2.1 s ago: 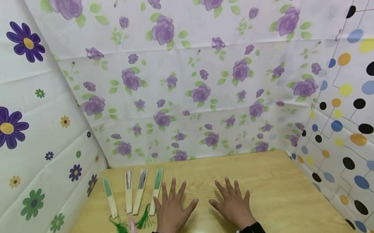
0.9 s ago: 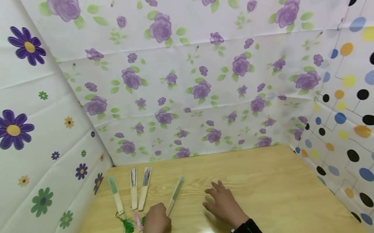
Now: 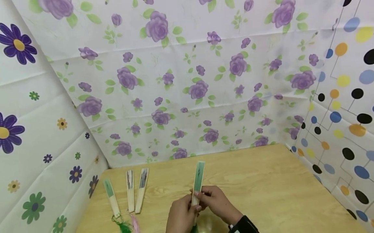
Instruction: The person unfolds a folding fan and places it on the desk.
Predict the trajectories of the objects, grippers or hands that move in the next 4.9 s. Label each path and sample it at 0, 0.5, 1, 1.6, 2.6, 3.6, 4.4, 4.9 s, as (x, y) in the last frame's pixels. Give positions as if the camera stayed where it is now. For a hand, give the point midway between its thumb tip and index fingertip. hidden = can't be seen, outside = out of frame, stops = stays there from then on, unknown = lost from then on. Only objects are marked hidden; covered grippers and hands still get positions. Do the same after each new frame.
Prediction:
green folding fan with green tassel: (197, 191) (195, 185) (198, 186) (199, 182) (200, 179) (198, 174) (200, 170) (200, 167)
left hand: (199, 203) (200, 198) (198, 199) (199, 196) (195, 193) (190, 189) (191, 188) (188, 183)
right hand: (192, 192) (199, 187) (199, 190) (202, 184) (205, 189) (207, 187) (210, 187) (211, 182)

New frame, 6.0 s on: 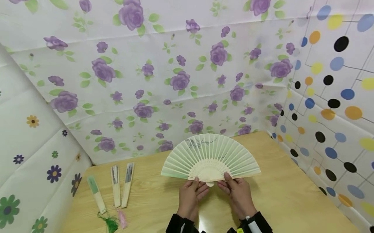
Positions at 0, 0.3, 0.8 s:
green folding fan with green tassel: (210, 158) (233, 157) (252, 155)
left hand: (198, 176) (219, 170) (236, 161)
right hand: (222, 171) (244, 168) (262, 164)

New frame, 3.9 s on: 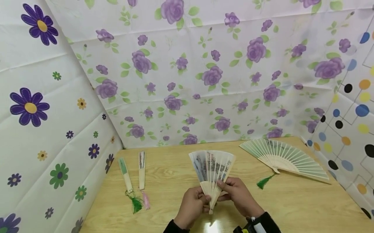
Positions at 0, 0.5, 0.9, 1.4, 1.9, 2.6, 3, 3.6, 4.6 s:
white folding fan with dark floral print: (212, 175) (214, 174) (213, 173) (213, 173) (212, 167) (212, 165) (212, 161) (212, 158) (235, 153)
left hand: (209, 192) (210, 192) (206, 191) (207, 190) (204, 185) (203, 182) (203, 179) (202, 176) (209, 170)
right hand: (213, 180) (216, 179) (217, 181) (218, 179) (219, 178) (221, 178) (224, 175) (226, 173) (240, 172)

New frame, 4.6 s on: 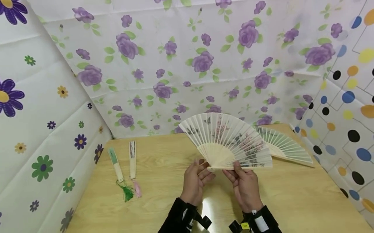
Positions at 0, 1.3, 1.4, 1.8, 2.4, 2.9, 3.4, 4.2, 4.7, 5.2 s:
white folding fan with dark floral print: (225, 142) (260, 186) (261, 185) (258, 181) stops
red blossom folding fan with pink tassel: (133, 159) (133, 159) (133, 159) (133, 159) (130, 161) (154, 175) (166, 176) (197, 173) (195, 165) (195, 166)
left hand: (199, 159) (235, 189) (236, 189) (231, 187) (144, 168) (156, 179) (163, 186) (195, 186) (194, 180) (192, 180)
right hand: (230, 160) (271, 199) (273, 201) (273, 198) (200, 200) (185, 193) (184, 189) (195, 174) (199, 169) (200, 174)

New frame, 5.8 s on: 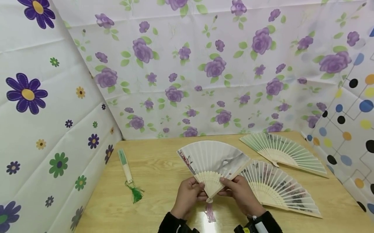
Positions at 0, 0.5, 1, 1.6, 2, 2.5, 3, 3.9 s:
red blossom folding fan with pink tassel: (212, 168) (209, 164) (211, 162) (211, 160) (210, 159) (207, 156) (205, 159) outside
left hand: (203, 181) (198, 179) (198, 176) (196, 175) (195, 174) (192, 172) (190, 177) outside

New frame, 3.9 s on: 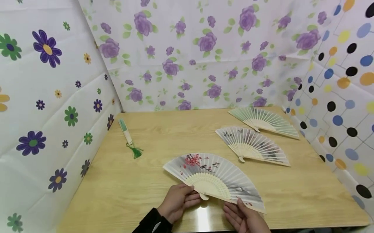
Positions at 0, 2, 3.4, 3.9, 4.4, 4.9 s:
red blossom folding fan with pink tassel: (213, 177) hidden (200, 160) stops
green folding fan with green tassel: (126, 131) hidden (187, 128) (186, 126) (186, 124) (185, 121)
right hand: (230, 195) (176, 143) (189, 135) (192, 133) (190, 132) (190, 131)

